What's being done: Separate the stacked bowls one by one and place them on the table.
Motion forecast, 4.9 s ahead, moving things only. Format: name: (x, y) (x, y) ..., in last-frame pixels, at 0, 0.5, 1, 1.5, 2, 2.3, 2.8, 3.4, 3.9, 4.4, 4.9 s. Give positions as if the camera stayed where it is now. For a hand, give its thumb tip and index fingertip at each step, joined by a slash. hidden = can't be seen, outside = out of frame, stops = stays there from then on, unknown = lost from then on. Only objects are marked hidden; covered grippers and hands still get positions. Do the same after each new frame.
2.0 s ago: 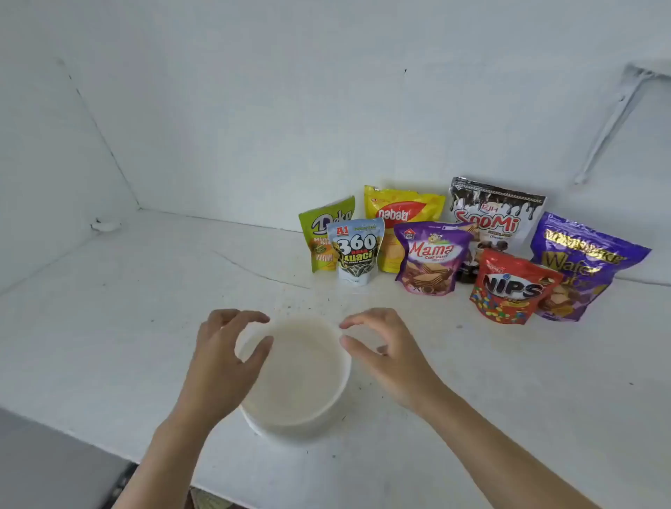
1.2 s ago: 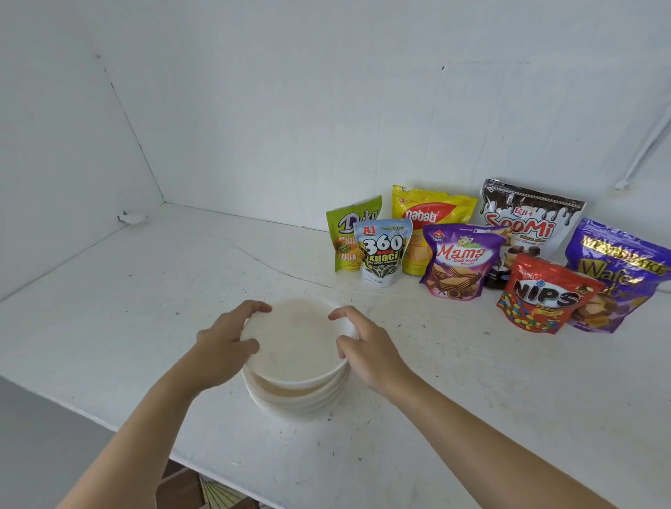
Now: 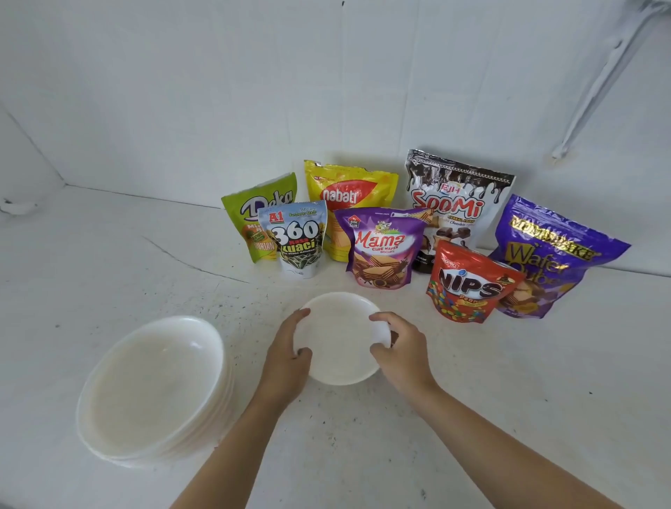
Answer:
shallow white bowl: (152, 386) (152, 386) (149, 387) (129, 380) (294, 329) (436, 333) (444, 347) (439, 353) stops
shallow white bowl: hidden hidden hidden (143, 394) (143, 394) (143, 394) (143, 394) (143, 394) (143, 394) (153, 384) (169, 347)
left hand: (301, 353)/(309, 309) (243, 336)/(253, 310) (112, 415)/(114, 376) (75, 398)/(99, 347) (241, 332)/(249, 278) (390, 332)/(396, 296) (413, 349)/(409, 319) (357, 316)/(361, 297) (95, 388)/(98, 365) (81, 422)/(87, 388) (72, 389)/(84, 349)
right hand: (378, 349)/(369, 317) (285, 318)/(280, 304) (203, 386)/(199, 358) (195, 377)/(185, 346) (362, 339)/(339, 294) (494, 343)/(472, 298) (483, 355)/(471, 325) (412, 315)/(416, 292) (182, 374)/(180, 360) (192, 389)/(186, 359) (217, 361)/(192, 325)

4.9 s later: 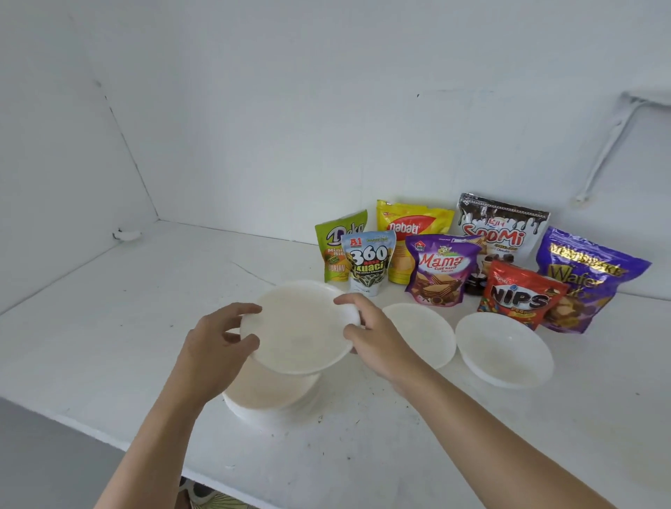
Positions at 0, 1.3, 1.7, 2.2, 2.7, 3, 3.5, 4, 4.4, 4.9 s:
shallow white bowl: (300, 326) (590, 375) (578, 371) (592, 366) stops
white bowl: (270, 386) (270, 386) (270, 386) (270, 386) (270, 386) (271, 364) (276, 358) (303, 344) (369, 351) (412, 417)
left hand: (253, 342)/(267, 312) (574, 367)/(560, 338) (562, 359)/(555, 334) (478, 322)/(483, 316) (235, 375)/(237, 361) (238, 381)/(235, 361) (232, 375)/(238, 354) (264, 359)/(274, 334) (320, 363)/(335, 326) (371, 420)/(386, 381)
right hand: (349, 330)/(331, 303) (668, 378)/(632, 347) (641, 381)/(615, 347) (548, 331)/(537, 320) (331, 344)/(326, 341) (308, 360)/(308, 343) (320, 347)/(311, 331) (354, 331)/(337, 314) (418, 351)/(404, 324) (456, 418)/(442, 393)

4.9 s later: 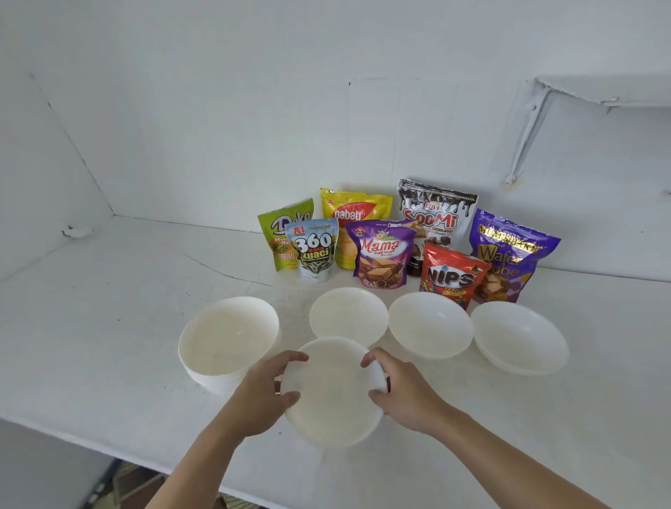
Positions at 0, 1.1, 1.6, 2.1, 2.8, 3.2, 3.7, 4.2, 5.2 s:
deep white bowl: (229, 340) (229, 340) (241, 343) (247, 338) (353, 318) (443, 387) (442, 408) (442, 400) (442, 400)
left hand: (295, 396)/(310, 360) (272, 349)/(278, 340) (199, 353)/(202, 338) (182, 351)/(203, 323) (310, 313)/(321, 287) (399, 389)/(410, 352) (397, 400)/(410, 363) (404, 379)/(397, 352) (196, 367)/(203, 343)
right hand: (375, 390)/(363, 367) (335, 352)/(341, 343) (254, 319)/(260, 315) (289, 327)/(269, 314) (404, 309)/(381, 290) (499, 385)/(477, 367) (490, 410)/(472, 390) (450, 370)/(447, 353) (286, 336)/(276, 324)

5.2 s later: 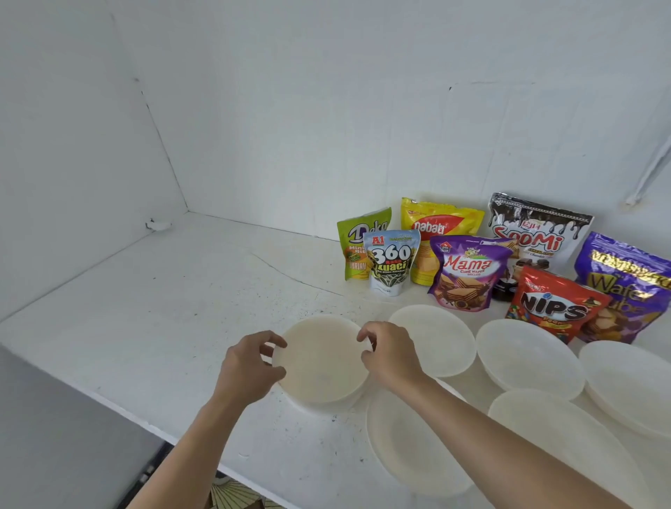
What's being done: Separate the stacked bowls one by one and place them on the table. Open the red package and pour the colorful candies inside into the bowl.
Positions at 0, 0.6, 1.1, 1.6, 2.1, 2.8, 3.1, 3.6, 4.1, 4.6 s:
deep white bowl: (322, 360) (320, 354) (418, 318) outside outside outside outside outside outside hidden
red Nips candy pouch: (555, 305) (555, 305) (555, 305) (555, 305) (555, 305) (555, 305) (555, 305) (563, 305) (602, 260) (433, 283)
left hand: (280, 376)/(287, 352) (268, 364)/(288, 348) (359, 311)/(384, 279) (661, 391)/outside (660, 469)/(658, 439) (623, 334)/(636, 334) (558, 280)/(558, 279) (558, 281)/(557, 272) (611, 226)/(604, 211) (430, 238)/(428, 231)
right hand: (370, 354)/(358, 340) (373, 340)/(351, 327) (471, 304)/(451, 288) outside outside outside (623, 307)/(622, 308) (605, 292)/(599, 281) outside (481, 232)/(479, 213)

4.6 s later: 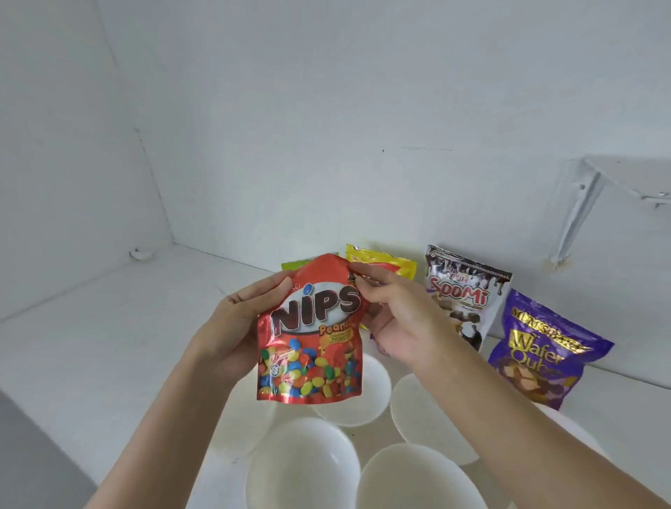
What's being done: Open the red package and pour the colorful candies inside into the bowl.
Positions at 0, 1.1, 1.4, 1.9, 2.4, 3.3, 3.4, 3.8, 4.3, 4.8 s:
red Nips candy pouch: (311, 330) (192, 351) (190, 350) (187, 359) (189, 360) (189, 368) stops
left hand: (290, 288)/(304, 281) (157, 338)/(161, 326) (161, 333)/(164, 322) (168, 346)/(163, 338) (171, 344)/(168, 334) (161, 347)/(171, 345) (162, 341)/(171, 341) (166, 336)/(174, 337) (165, 346)/(175, 342) (167, 342)/(174, 342)
right hand: (352, 286)/(347, 268) (215, 322)/(207, 315) (197, 319)/(196, 315) (175, 338)/(171, 329) (180, 331)/(177, 332) (172, 340)/(176, 338) (177, 338)/(177, 336) (185, 335)/(183, 338) (179, 336)/(180, 337) (178, 337)/(179, 336)

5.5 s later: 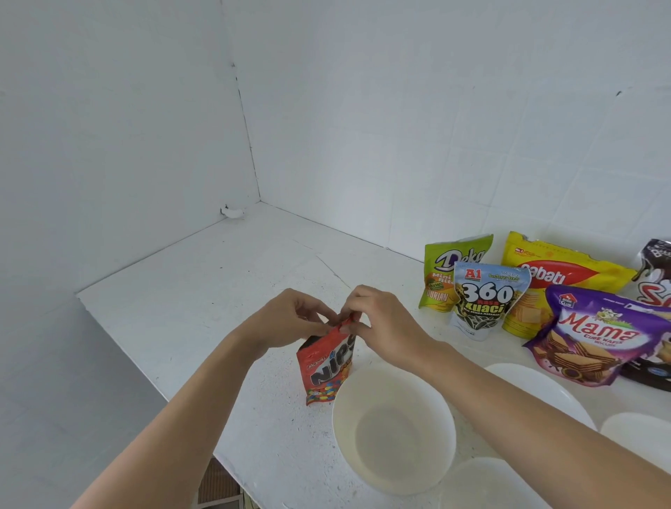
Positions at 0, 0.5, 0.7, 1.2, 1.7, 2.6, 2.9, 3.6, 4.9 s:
red Nips candy pouch: (327, 365) (326, 361) (323, 365) (327, 364) (326, 364) (341, 293) (357, 283) (398, 283) (483, 463)
left hand: (326, 326)/(337, 324) (319, 312)/(327, 313) (322, 338)/(337, 316) (308, 317)/(322, 317) (314, 318)/(318, 307) (325, 259)/(328, 258) (323, 271)/(334, 279) (363, 326)/(343, 289) (405, 464)/(403, 419)
right hand: (341, 327)/(339, 320) (346, 342)/(347, 340) (337, 353)/(327, 336) (326, 354)/(333, 349) (333, 355)/(333, 349) (344, 265)/(356, 267) (363, 233)/(373, 243) (428, 222)/(435, 242) (549, 412)/(558, 389)

